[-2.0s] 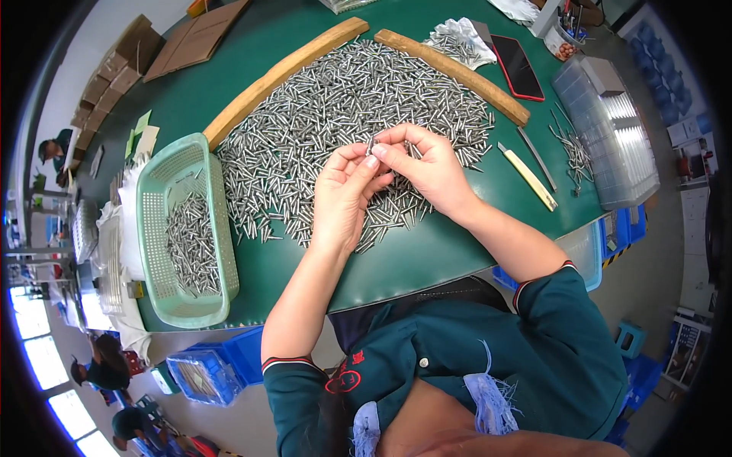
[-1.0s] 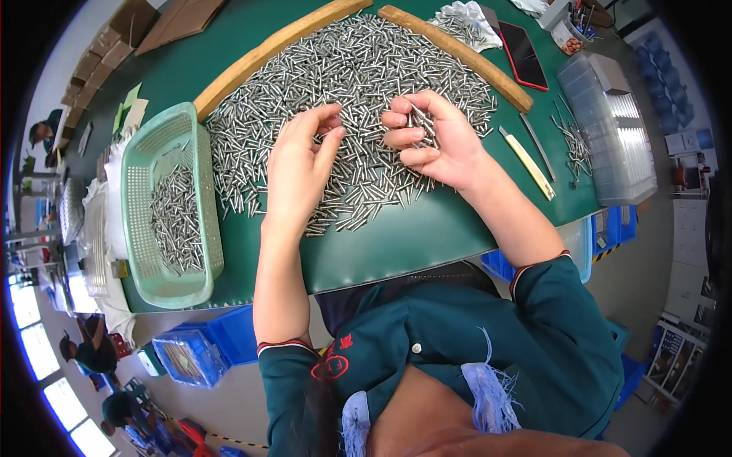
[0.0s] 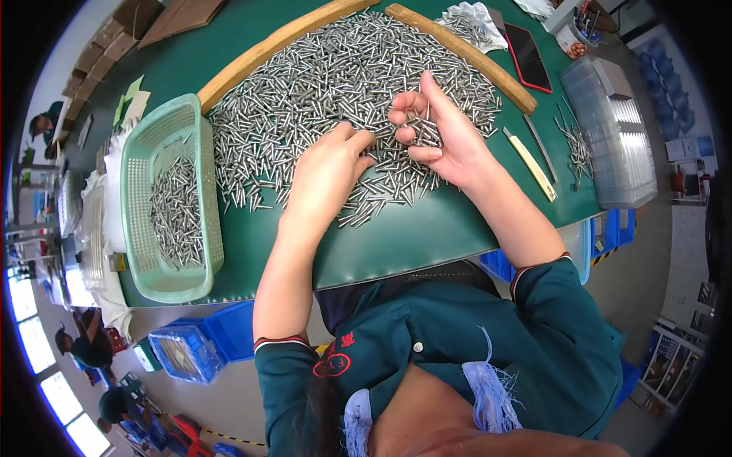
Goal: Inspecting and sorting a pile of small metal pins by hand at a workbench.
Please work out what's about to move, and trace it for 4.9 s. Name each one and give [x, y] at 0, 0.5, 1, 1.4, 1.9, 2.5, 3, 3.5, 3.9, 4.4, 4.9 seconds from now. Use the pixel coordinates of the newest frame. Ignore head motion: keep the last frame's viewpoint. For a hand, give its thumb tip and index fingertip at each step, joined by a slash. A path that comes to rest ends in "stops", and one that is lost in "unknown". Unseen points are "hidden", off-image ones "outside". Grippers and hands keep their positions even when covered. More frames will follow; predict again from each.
handful of metal pins: [424, 129] [414, 152] hidden hidden hidden [418, 138] [410, 150] [412, 148] [405, 159] [405, 149] [415, 138]
small bunch of metal pins: hidden [360, 124] [376, 114] [377, 117] [377, 123] [376, 120] [372, 112] [375, 119] [380, 120] [379, 127] hidden
left hand: [369, 160]/[370, 144] [348, 117]/[349, 108] [366, 121]/[365, 108] [372, 126]/[371, 115] [374, 131]/[374, 118] [355, 118]/[364, 107] [359, 117]/[364, 107] [363, 122]/[366, 110] [376, 128]/[374, 118] [378, 131]/[373, 109] [359, 124]/[348, 91]
right hand: [427, 77]/[398, 104] [380, 120]/[376, 135] [380, 122]/[376, 126] [385, 120]/[378, 121] [388, 117]/[382, 125] [406, 105]/[396, 116] [391, 111]/[381, 121] [396, 106]/[384, 114] [388, 113]/[381, 134] [389, 110]/[384, 134] [401, 103]/[386, 118]

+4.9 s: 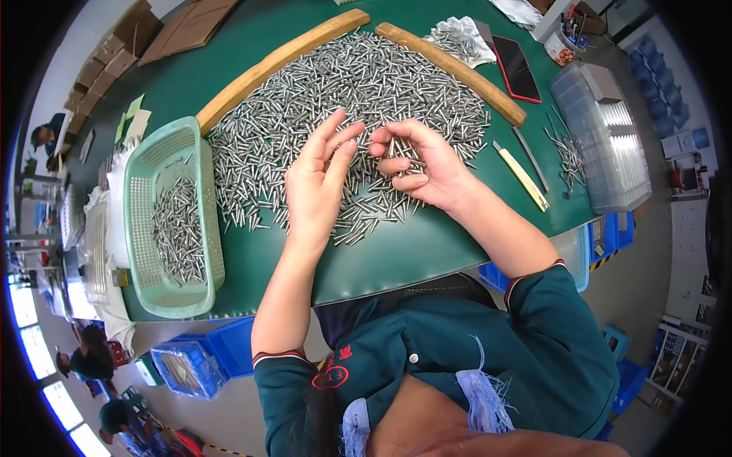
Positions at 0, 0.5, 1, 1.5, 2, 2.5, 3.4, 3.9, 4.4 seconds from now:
handful of metal pins: [406, 157] [405, 159] [404, 161] [413, 151] [406, 166] [401, 178] [404, 177] [405, 176] [406, 169]
small bunch of metal pins: hidden hidden hidden hidden [343, 134] [356, 137] [362, 144] [370, 147] [374, 136]
left hand: [351, 145]/[340, 113] [370, 159]/[357, 110] [327, 162]/[314, 145] [375, 179]/[368, 162] [349, 142]/[347, 132] [357, 142]/[360, 131] [358, 151]/[358, 134] [382, 167]/[370, 138] [382, 162]/[367, 131]
right hand: [391, 123]/[377, 138] [364, 150]/[367, 163] [386, 133]/[377, 142] [403, 105]/[397, 132] [379, 134]/[369, 144] [372, 144]/[372, 158] [371, 143]/[366, 151] [379, 134]/[369, 154] [382, 132]/[374, 147]

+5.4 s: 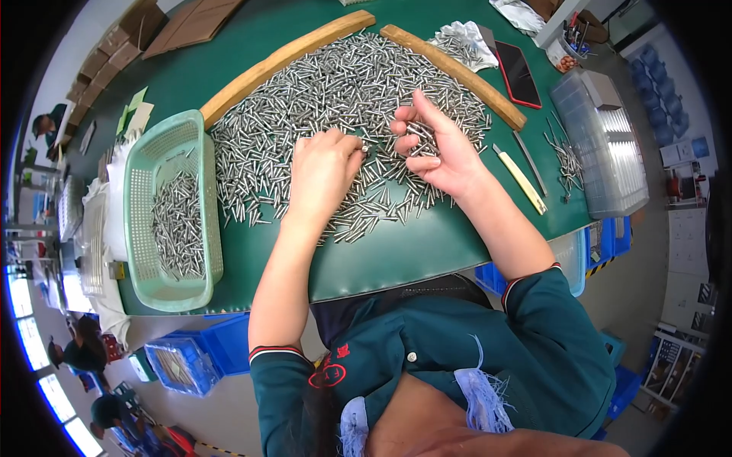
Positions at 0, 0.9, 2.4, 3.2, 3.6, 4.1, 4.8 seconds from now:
handful of metal pins: [422, 139] [402, 168] hidden [401, 173] [407, 160] [402, 170] [437, 123]
small bunch of metal pins: hidden [359, 134] [357, 139] [364, 138] [345, 128] [367, 144] hidden
left hand: [360, 156]/[358, 147] [350, 136]/[354, 125] [358, 140]/[349, 129] [353, 136]/[351, 126] [344, 134]/[343, 123] [369, 150]/[368, 136] [368, 141]/[362, 122]
right hand: [419, 94]/[399, 113] [374, 141]/[371, 148] [374, 144]/[369, 142] [382, 132]/[374, 145] [395, 124]/[384, 140] [381, 134]/[375, 145] [429, 89]/[416, 90]

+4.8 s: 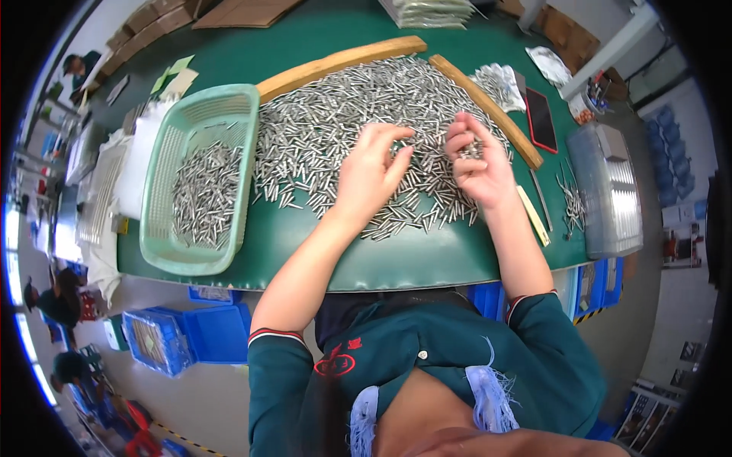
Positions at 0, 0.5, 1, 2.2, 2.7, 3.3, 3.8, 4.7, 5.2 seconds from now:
handful of metal pins: [471, 150] [227, 131] hidden hidden hidden hidden hidden hidden hidden
left hand: [410, 153]/[409, 135] [411, 150]/[405, 122] [352, 136]/[340, 123] [348, 255]/[333, 242] [366, 238]/[366, 223] [375, 225]/[377, 214] [373, 238]/[376, 229] [362, 212]/[364, 204] [363, 234]/[363, 225]
right hand: [469, 120]/[459, 118] [209, 73]/[214, 103] [354, 205]/[344, 135] [440, 241]/[439, 224] [420, 240]/[417, 221] [433, 244]/[429, 236] [433, 234]/[433, 226] [389, 222]/[397, 213] [389, 239]/[390, 231]

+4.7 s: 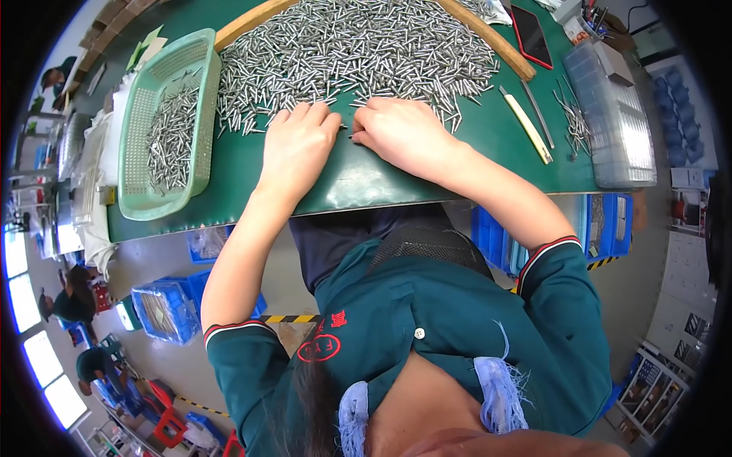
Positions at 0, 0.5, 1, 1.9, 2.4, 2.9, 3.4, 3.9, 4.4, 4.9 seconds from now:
small bunch of metal pins: hidden [328, 146] [349, 152] [367, 143] [371, 148] hidden hidden hidden hidden hidden
left hand: [332, 129]/[332, 121] [330, 150]/[330, 140] [346, 158]/[346, 146] [378, 166]/[365, 129] [381, 170]/[372, 137] [359, 118]/[354, 107] [362, 121]/[354, 111] [363, 122]/[362, 114] [354, 132]/[357, 120] [353, 115]/[353, 112]
right hand: [361, 137]/[370, 127] [357, 151]/[359, 143] [362, 159]/[363, 154] [374, 130]/[363, 147] [380, 131]/[362, 142] [395, 109]/[399, 121] [387, 119]/[391, 112] [396, 125]/[398, 124] [395, 117]/[399, 113] [394, 112]/[399, 109]

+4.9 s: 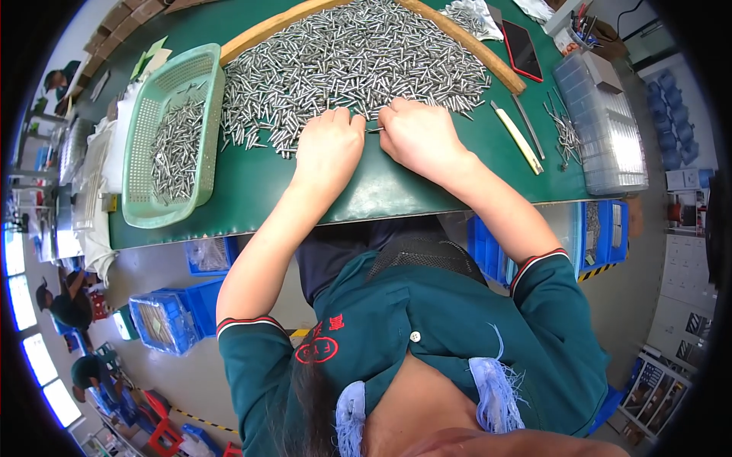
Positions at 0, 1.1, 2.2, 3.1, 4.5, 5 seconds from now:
small bunch of metal pins: hidden [355, 142] [336, 128] [356, 131] hidden hidden
left hand: [349, 132]/[349, 129] [356, 143]/[359, 132] [337, 132]/[340, 124] [348, 136]/[355, 126] [357, 156]/[351, 116] [302, 151]/[293, 118]
right hand: [388, 129]/[393, 125] [371, 148]/[364, 145] [408, 51]/[397, 55] [361, 135]/[354, 134] [361, 140]/[360, 146] [376, 107]/[368, 107]

